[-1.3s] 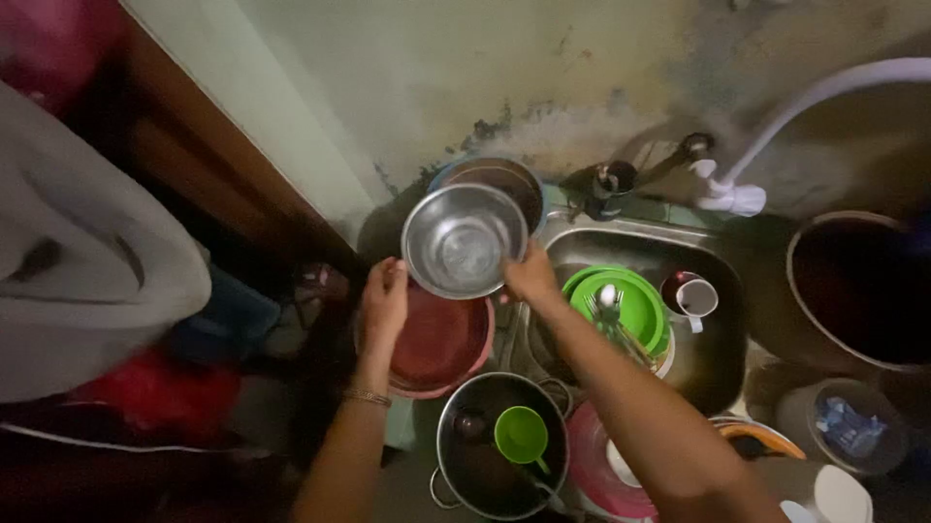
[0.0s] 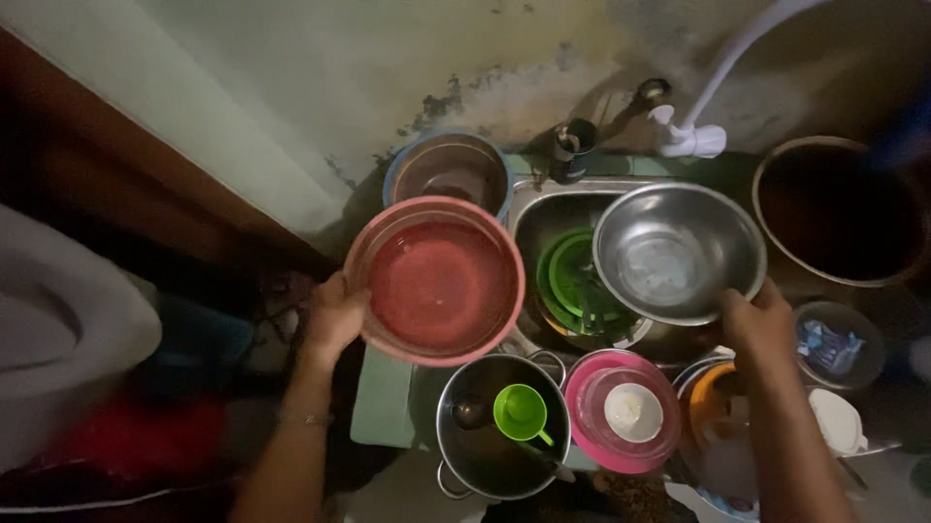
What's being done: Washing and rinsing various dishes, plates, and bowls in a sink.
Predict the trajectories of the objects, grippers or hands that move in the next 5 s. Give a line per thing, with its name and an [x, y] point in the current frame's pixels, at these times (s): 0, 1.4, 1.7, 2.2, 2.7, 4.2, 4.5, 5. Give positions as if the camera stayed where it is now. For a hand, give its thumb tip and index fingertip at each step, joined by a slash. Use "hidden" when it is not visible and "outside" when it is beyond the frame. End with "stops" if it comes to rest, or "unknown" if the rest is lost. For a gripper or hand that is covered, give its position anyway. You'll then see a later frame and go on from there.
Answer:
steel bowl: [678, 254] [730, 270] [734, 277] [662, 241] [462, 163] [458, 194] stops
red plastic basin: [435, 280] [597, 230] [618, 212] [499, 185] [448, 173] [458, 191] stops
spoon and yellow-handled utensil bunch: [589, 298] [589, 298] [589, 298] [589, 298] [589, 298] [589, 298] [611, 272] [567, 238]
left hand: [365, 288]/[361, 279] [541, 223]/[547, 185] [561, 239]/[572, 181] [441, 209]/[428, 203] [399, 198]/[382, 179] [365, 418]/[360, 409] [483, 364]/[469, 339] [598, 321]/[589, 307]
right hand: [724, 296]/[726, 281] [794, 312]/[807, 275] [805, 324]/[820, 280] [721, 277]/[729, 252] [506, 162]/[523, 135] [540, 288]/[567, 295] [599, 300]/[622, 292] [639, 290]/[643, 292]

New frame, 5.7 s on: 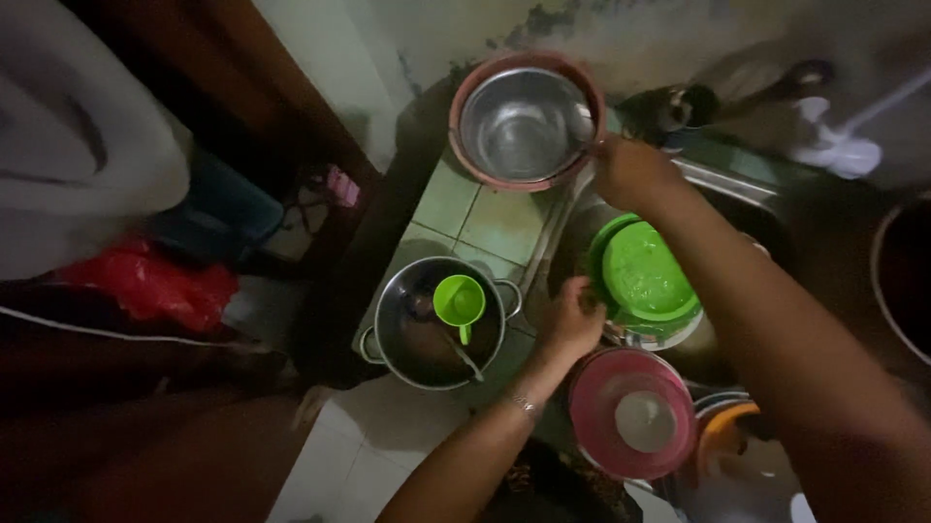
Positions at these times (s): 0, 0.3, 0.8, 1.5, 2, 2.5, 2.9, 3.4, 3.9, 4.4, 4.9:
spoon and yellow-handled utensil bunch: [588, 134] [541, 153] [509, 133] stops
metal ladle: [451, 340] [451, 340] [428, 313] [528, 264] [541, 148] [534, 143] stops
green plastic cup: [458, 301] [458, 301] [458, 301] [458, 301] [458, 301] [452, 319] [457, 321] [456, 339] stops
green plastic bowl: [650, 270] [650, 270] [650, 270] [650, 270] [650, 270] [650, 270] [650, 270] [654, 275] [647, 259] [672, 229] [635, 220]
left hand: [601, 302]/[586, 279] [607, 304]/[597, 279] [597, 356]/[598, 331] [572, 332]/[572, 321] [412, 288]/[409, 271] [398, 289]/[383, 283] [399, 281]/[379, 266] [614, 266]/[606, 249] [613, 248]/[603, 246] [646, 192]/[631, 213] [593, 205]/[586, 210]
right hand: [593, 174]/[604, 161] [556, 180]/[570, 163] [467, 353]/[476, 350] [510, 277]/[519, 265] [575, 155]/[587, 156] [475, 348]/[455, 295] [479, 334]/[461, 288] [683, 285]/[705, 285] [691, 303]/[689, 296] [720, 261]/[728, 256] [673, 311]/[692, 288]

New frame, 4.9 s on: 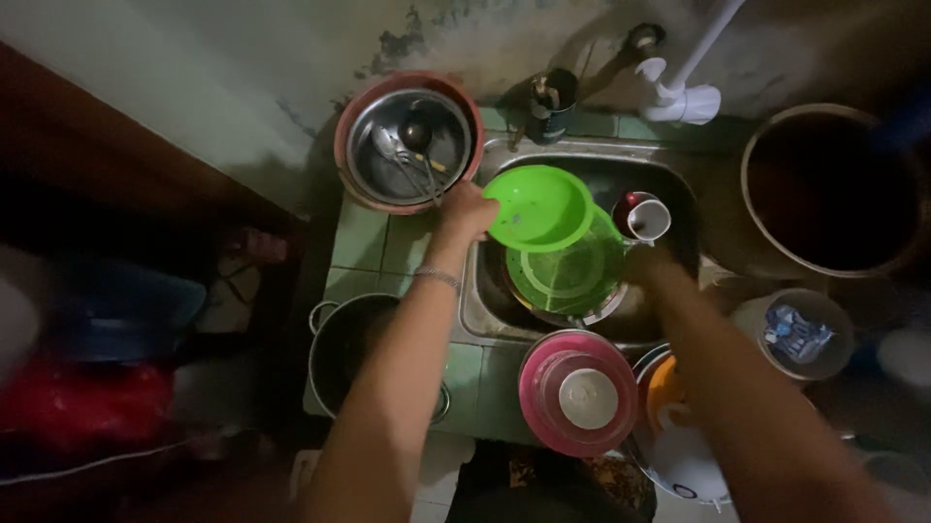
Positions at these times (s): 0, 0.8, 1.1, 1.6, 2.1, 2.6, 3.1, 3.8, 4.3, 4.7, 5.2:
two-handled steel pot: [372, 360] [372, 360] [372, 360] [372, 360] [372, 360] [372, 360] [355, 381] [376, 345] [471, 275] [533, 243] [562, 185]
green plastic cup: [399, 371] [399, 371] [399, 371] [399, 371] [399, 371] [399, 371] [399, 371] [363, 375] [613, 262] [657, 287] [665, 280]
green plastic bowl: [535, 208] [469, 221] [475, 219] [521, 236] [495, 258] [506, 260] [449, 273] [386, 293] stops
green plastic colander: [567, 261] [560, 229] [545, 198] [522, 258] [484, 273] [484, 277] [430, 283] [393, 289] stops
left hand: [493, 205]/[492, 210] [421, 223]/[415, 216] [424, 224]/[417, 214] [460, 232]/[439, 207] [444, 242]/[422, 210] [328, 300]/[289, 269] [305, 380]/[309, 364] [316, 332]/[316, 325] [404, 255]/[409, 243] [467, 212]/[469, 201] [503, 183]/[498, 136]
right hand: [614, 276]/[626, 248] [593, 227]/[616, 189] [570, 219]/[588, 176] [585, 242]/[583, 228] [530, 267]/[542, 246] [532, 269]/[533, 251] [467, 288]/[479, 272] [395, 395]/[348, 339] [611, 307]/[612, 219] [671, 301]/[676, 270] [669, 301]/[684, 258]

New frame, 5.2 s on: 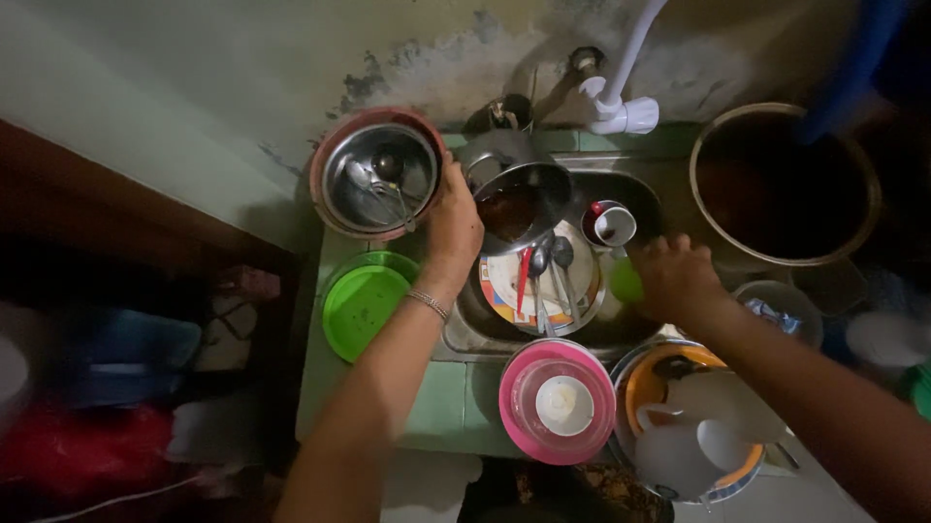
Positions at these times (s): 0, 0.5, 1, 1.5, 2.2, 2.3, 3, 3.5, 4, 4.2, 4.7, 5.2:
two-handled steel pot: [515, 196] [519, 181] [524, 189] [423, 232] [316, 429] [327, 421] [317, 409] stops
green plastic cup: [628, 279] [635, 284] [637, 287] [632, 266] [326, 377] [292, 422] [326, 425] stops
red mug with white interior: [601, 222] [601, 222] [601, 222] [601, 222] [601, 222] [601, 222] [601, 222] [599, 231] [598, 211] [581, 204] [546, 222] [521, 212]
white plastic mug: [615, 227] [615, 227] [615, 227] [615, 227] [615, 227] [615, 227] [615, 227] [614, 218] [613, 208] [594, 199] [613, 232] [621, 226]
left hand: [461, 199]/[450, 156] [480, 203]/[477, 195] [485, 203]/[482, 201] [358, 266]/[320, 226] [266, 471]/[246, 449] [286, 454]/[270, 435] [283, 425]/[285, 419] [247, 445]/[181, 445] [560, 281]/[543, 221] [594, 245]/[563, 185] [557, 241]/[536, 199] [516, 237]/[505, 195]
right hand: [635, 299]/[645, 256] [647, 316]/[644, 260] [653, 315]/[645, 265] [635, 300]/[656, 251] [343, 415]/[319, 338] [317, 449]/[284, 377] [332, 433]/[305, 367] [587, 260]/[612, 208] [592, 236]/[622, 185] [571, 230]/[598, 179] [621, 261]/[630, 260] [623, 224]/[638, 225]

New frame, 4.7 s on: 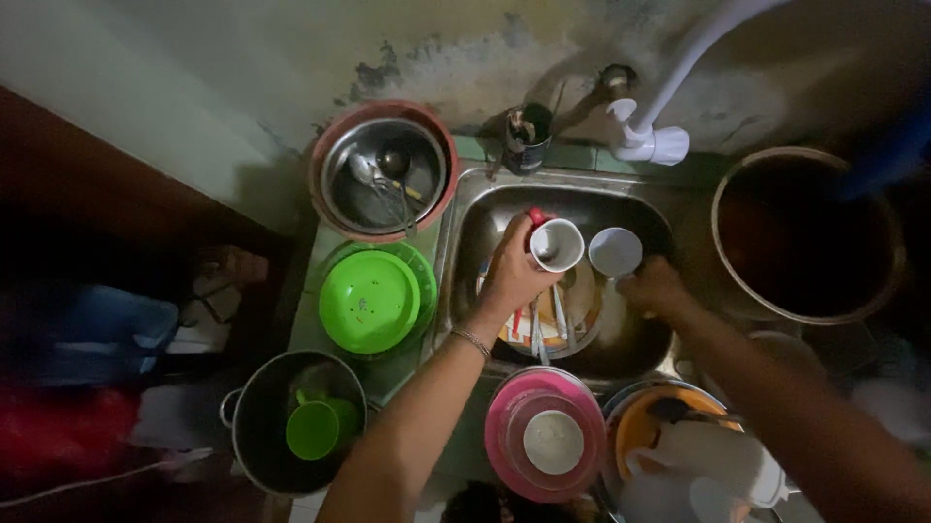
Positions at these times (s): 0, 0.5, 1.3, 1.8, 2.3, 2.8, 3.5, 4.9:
red mug with white interior: [554, 243] [527, 226] [431, 220] [243, 420] [280, 415] [290, 414] hidden hidden
white plastic mug: [615, 253] [624, 247] [573, 210] [306, 354] [320, 367] [314, 358] [297, 383] [297, 383]
white mug with panda face: [681, 501] [681, 501] [681, 501] [681, 501] [681, 501] [681, 501] [681, 501] [710, 473]
tall cream mug: [723, 462] [723, 462] [723, 462] [723, 462] [723, 462] [723, 462] [723, 462] [738, 413]
left hand: [563, 263]/[546, 219] [519, 252]/[511, 207] [450, 251]/[395, 212] [270, 431]/[210, 422] [302, 433]/[252, 409] [294, 422]/[272, 407] [259, 428]/[258, 410] [746, 516]/[719, 453]
right hand: [621, 283]/[630, 282] [626, 246]/[641, 248] [584, 216]/[604, 217] [341, 375]/[337, 374] [350, 389]/[348, 387] [344, 377]/[342, 379] [331, 475]/[316, 439] [713, 388]/[714, 337]

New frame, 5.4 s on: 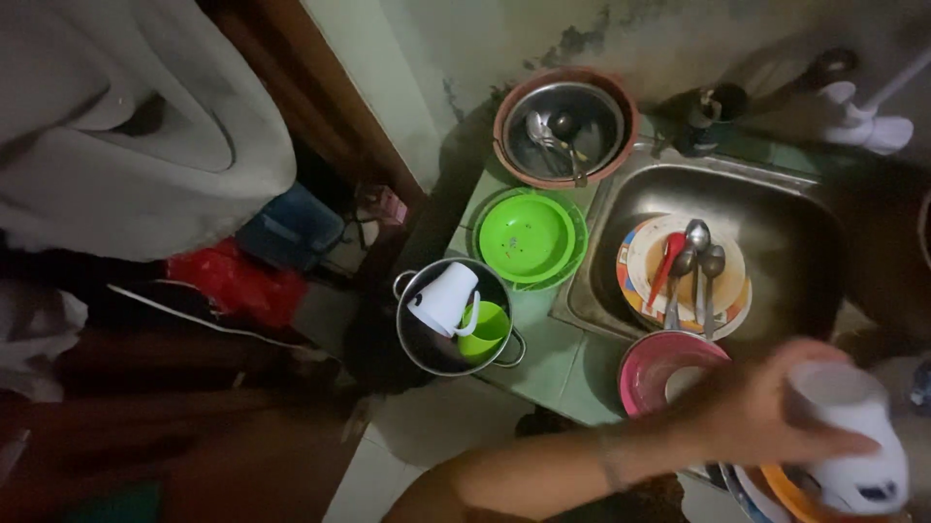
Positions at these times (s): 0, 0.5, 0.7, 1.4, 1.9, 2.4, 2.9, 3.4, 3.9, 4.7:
white mug with panda face: [851, 436] [500, 214] [466, 196] [408, 340] [436, 343] [433, 342] [431, 336] [426, 342] stops
tall cream mug: [869, 379] [819, 283] [632, 230] [465, 262] [466, 267] [487, 275] [497, 275] stops
white curved faucet spout with blue hose: [902, 76] [902, 76] [902, 76] [902, 76] [902, 76] [902, 76] [902, 76] [902, 76] [902, 76] outside
left hand: [857, 455]/[824, 373] [509, 218]/[478, 181] [469, 202]/[431, 170] [404, 356]/[366, 326] [450, 372]/[405, 346] [460, 378]/[393, 332] [431, 382]/[383, 341] [445, 404]/[374, 358] [586, 364]/[535, 304] outside

